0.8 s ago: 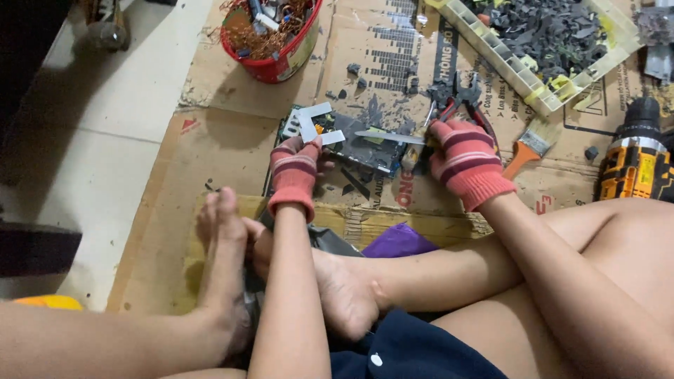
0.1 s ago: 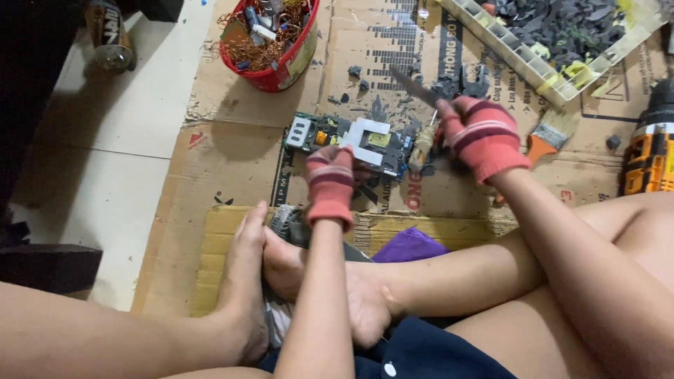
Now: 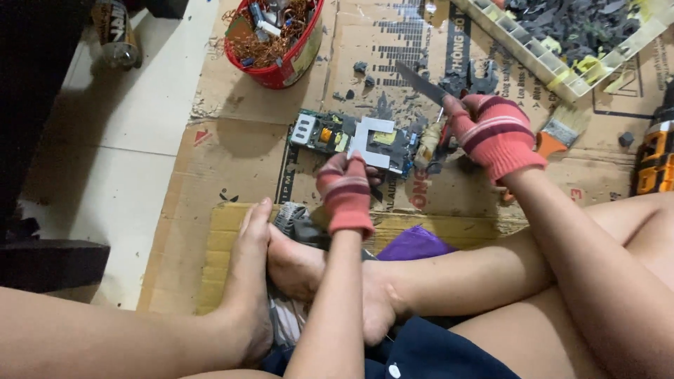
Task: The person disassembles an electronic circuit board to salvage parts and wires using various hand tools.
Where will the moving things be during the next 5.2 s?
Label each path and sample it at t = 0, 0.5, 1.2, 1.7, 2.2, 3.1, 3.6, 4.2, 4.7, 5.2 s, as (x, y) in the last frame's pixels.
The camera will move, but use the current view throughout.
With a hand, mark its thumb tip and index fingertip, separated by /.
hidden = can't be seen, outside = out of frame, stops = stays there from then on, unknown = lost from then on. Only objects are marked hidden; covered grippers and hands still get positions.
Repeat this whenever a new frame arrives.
C-shaped silver metal plate: (361, 141) (368, 146) (363, 145) (362, 146) (371, 153) (403, 121) (360, 123) (354, 142) (354, 133) (360, 137)
knife with yellow handle: (440, 97) (411, 141) (407, 148) (406, 147) (425, 105) (437, 125) (417, 121) (410, 124) (414, 129) (421, 126)
left hand: (357, 152)/(367, 156) (364, 152)/(368, 163) (363, 162)/(359, 158) (364, 168)/(369, 167) (360, 172)/(362, 166) (383, 105)/(399, 125) (369, 146)/(382, 159) (363, 143)/(359, 164) (355, 126)/(370, 157) (379, 150)/(380, 170)
right hand: (444, 99)/(453, 114) (411, 142)/(443, 155) (405, 149)/(442, 162) (413, 155)/(433, 164) (425, 119)/(437, 119) (415, 131)/(413, 123) (409, 123)/(416, 137) (409, 122)/(397, 140) (414, 130)/(402, 142) (421, 131)/(418, 144)

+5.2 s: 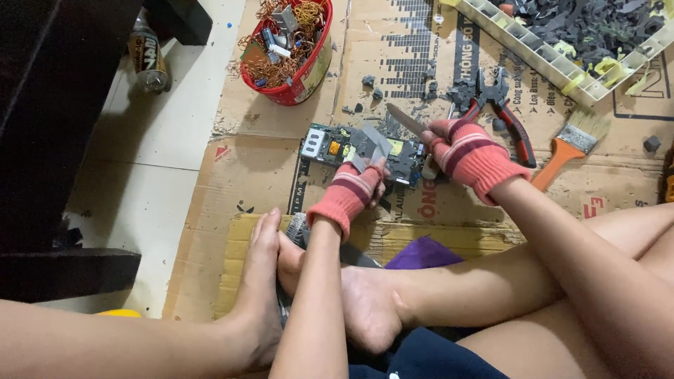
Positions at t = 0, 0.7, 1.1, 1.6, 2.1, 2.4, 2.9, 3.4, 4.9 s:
knife with yellow handle: (425, 134) (423, 147) (420, 162) (420, 171) stops
left hand: (387, 159)/(389, 177) (372, 163)/(385, 176) stops
right hand: (425, 139)/(423, 152) (422, 153)/(436, 168) (422, 162)/(429, 163) (421, 175)/(433, 181) (422, 191)/(427, 200) (420, 169)/(436, 179) (423, 180)/(430, 188) (420, 174)/(431, 191) (415, 174)/(434, 186)

